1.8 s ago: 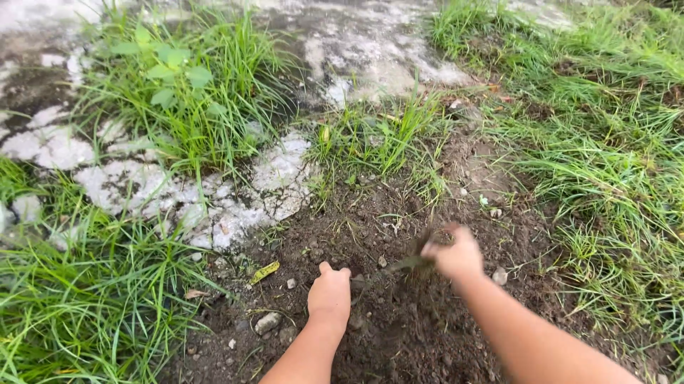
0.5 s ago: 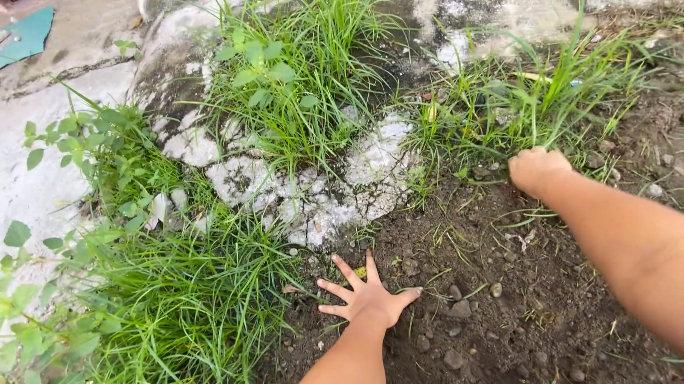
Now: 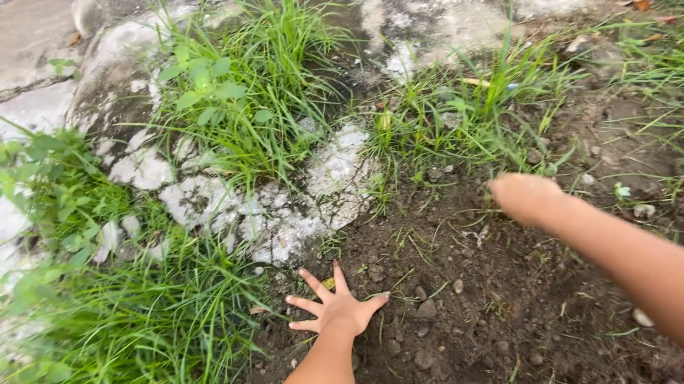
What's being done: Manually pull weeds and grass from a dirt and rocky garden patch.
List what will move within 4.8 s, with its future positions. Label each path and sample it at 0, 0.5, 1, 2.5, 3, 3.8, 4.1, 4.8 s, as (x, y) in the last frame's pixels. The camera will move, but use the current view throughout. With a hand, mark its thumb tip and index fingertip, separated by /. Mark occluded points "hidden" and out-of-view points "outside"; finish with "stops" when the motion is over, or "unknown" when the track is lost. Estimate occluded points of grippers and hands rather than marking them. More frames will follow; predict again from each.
grass clump with soil on its roots: (513, 173) (504, 182) (559, 209) outside hidden hidden hidden hidden
left hand: (391, 299)/(335, 264) (391, 293)/(335, 259) (389, 295)/(333, 259) (394, 294)/(338, 258) (377, 296)/(332, 262) (393, 228)/(407, 203) (385, 218)/(383, 217) (413, 201)/(411, 194)
right hand: (507, 198)/(504, 197) (508, 188)/(523, 193) (541, 182)/(563, 161) outside (412, 375)/(432, 288) (405, 366)/(445, 284) stops

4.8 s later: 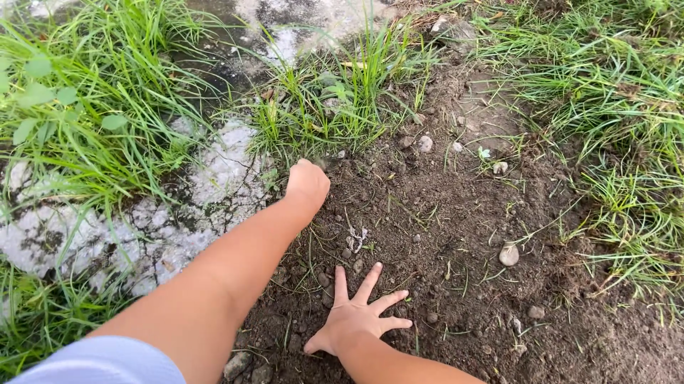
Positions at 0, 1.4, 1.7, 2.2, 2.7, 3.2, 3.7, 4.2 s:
bunch of short grass: (286, 141) (286, 121) (353, 165) (345, 182) hidden hidden hidden hidden
left hand: (306, 191)/(305, 184) (304, 147)/(304, 147) (341, 159)/(338, 162) (384, 201)/(382, 200) unknown
right hand: (306, 356)/(341, 268) (307, 346)/(343, 264) (305, 348)/(341, 264) (298, 332)/(344, 264) (308, 353)/(342, 267) (308, 356)/(343, 267) (306, 354)/(344, 268) (356, 316)/(355, 285)

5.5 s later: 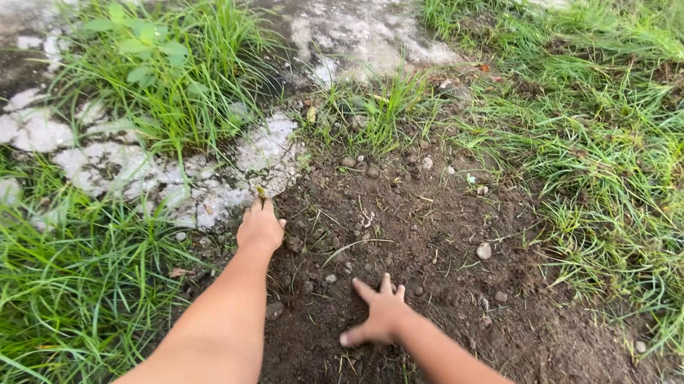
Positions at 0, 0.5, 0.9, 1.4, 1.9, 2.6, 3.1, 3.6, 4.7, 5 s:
yellow-green speckled leaf: (261, 193) (241, 206) (258, 205) (258, 205) (258, 205) (258, 205) (358, 257) (377, 251) hidden hidden
left hand: (280, 219)/(263, 196) (269, 215)/(268, 211) (259, 183)/(256, 177) (268, 207)/(270, 207) (320, 219)/(320, 219) (312, 252)/(314, 215) (317, 238)/(311, 226) (354, 246)/(348, 240) (344, 267)/(311, 253) (350, 263)/(306, 226)
right hand: (343, 333)/(362, 273) (348, 351)/(354, 277) (348, 352)/(353, 277) (345, 352)/(352, 277) (347, 352)/(354, 276) (360, 258)/(359, 204) (368, 260)/(369, 253) (381, 232)/(378, 244) (411, 248)/(426, 220) (413, 271)/(416, 229)

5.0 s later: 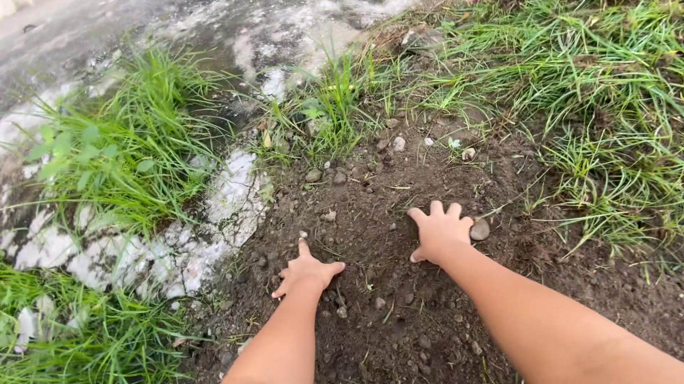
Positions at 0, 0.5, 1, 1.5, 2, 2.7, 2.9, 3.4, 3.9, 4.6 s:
tall grass clump: (340, 112) (340, 112) (340, 112) (340, 112) (340, 112) (340, 112) (341, 85) (366, 121) (427, 136) (450, 136)
small broadleaf weed: hidden hidden hidden (304, 119) (304, 119) (304, 119) (304, 119) (304, 119) (304, 119) (417, 121)
left hand: (346, 270)/(297, 240) (328, 292)/(290, 257) (327, 294)/(290, 248) (319, 293)/(305, 251) (324, 259)/(307, 251) (311, 221)/(292, 210) stops
right hand: (415, 265)/(413, 215) (431, 248)/(427, 198) (366, 252)/(381, 207) (351, 295)/(365, 235) (352, 271)/(365, 250) (362, 144)/(346, 120) (363, 133)/(347, 118) (380, 151)/(393, 161) (323, 176)/(319, 152) (418, 140)/(437, 121)

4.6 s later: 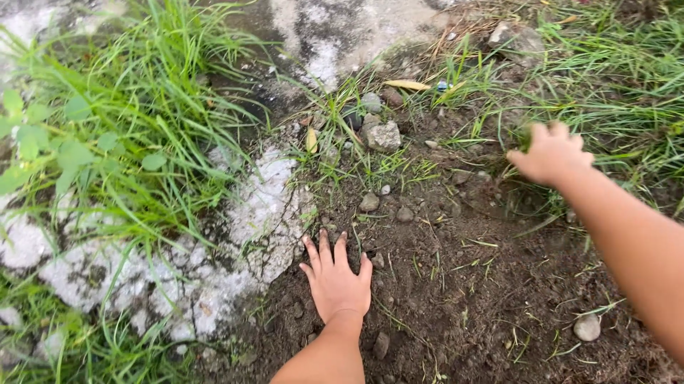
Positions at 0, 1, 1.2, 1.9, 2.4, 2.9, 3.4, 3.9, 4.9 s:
small tuft of thin grass: (465, 85) (465, 85) (465, 85) (440, 73) (427, 115) hidden hidden hidden hidden
left hand: (362, 254)/(340, 234) (359, 255)/(336, 235) (357, 256)/(334, 236) (347, 262)/(327, 239) (340, 262)/(322, 239) (345, 254)/(326, 234) (343, 255)/(323, 236) (345, 253)/(326, 233) (353, 248)/(332, 227)
right hand: (506, 155)/(531, 131) (542, 142)/(533, 130) (457, 164)/(443, 141) (430, 118)/(423, 108) (437, 134)/(442, 138) (396, 115)/(400, 105) (354, 115)/(352, 106) (347, 130)/(361, 130) (496, 221)/(486, 207)

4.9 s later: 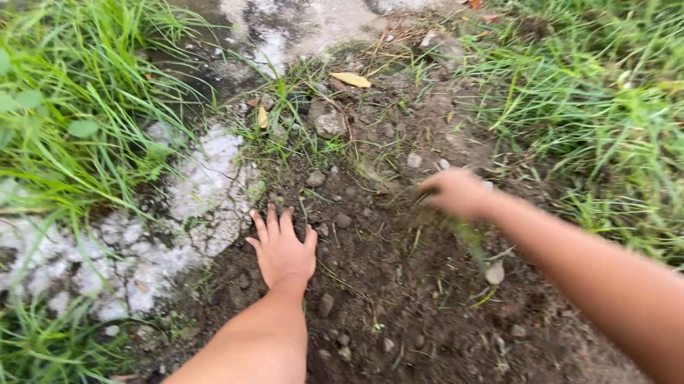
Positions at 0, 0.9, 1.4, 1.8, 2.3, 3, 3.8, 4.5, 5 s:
small yellow leaf: (262, 117) (262, 117) (262, 117) (262, 117) (241, 144) hidden hidden (432, 70) (432, 70)
sparse spiky grass tuft: (282, 94) (282, 94) (282, 94) (282, 94) (282, 94) (282, 94) (295, 96) (306, 97) (294, 136)
left hand: (309, 227)/(288, 210) (314, 208)/(308, 204) (314, 180)/(313, 178) (309, 171)/(307, 171) (257, 170)/(252, 160) (257, 182)/(258, 183) (354, 113)/(335, 88) (296, 128)/(301, 117) (281, 148)/(278, 150)
right hand: (431, 197)/(423, 186) (328, 282)/(351, 225) (333, 271)/(354, 224) (334, 270)/(354, 224) (331, 272)/(352, 226) (332, 271)/(353, 227) (332, 275)/(353, 232) (334, 271)/(355, 224) (332, 271)/(354, 226)

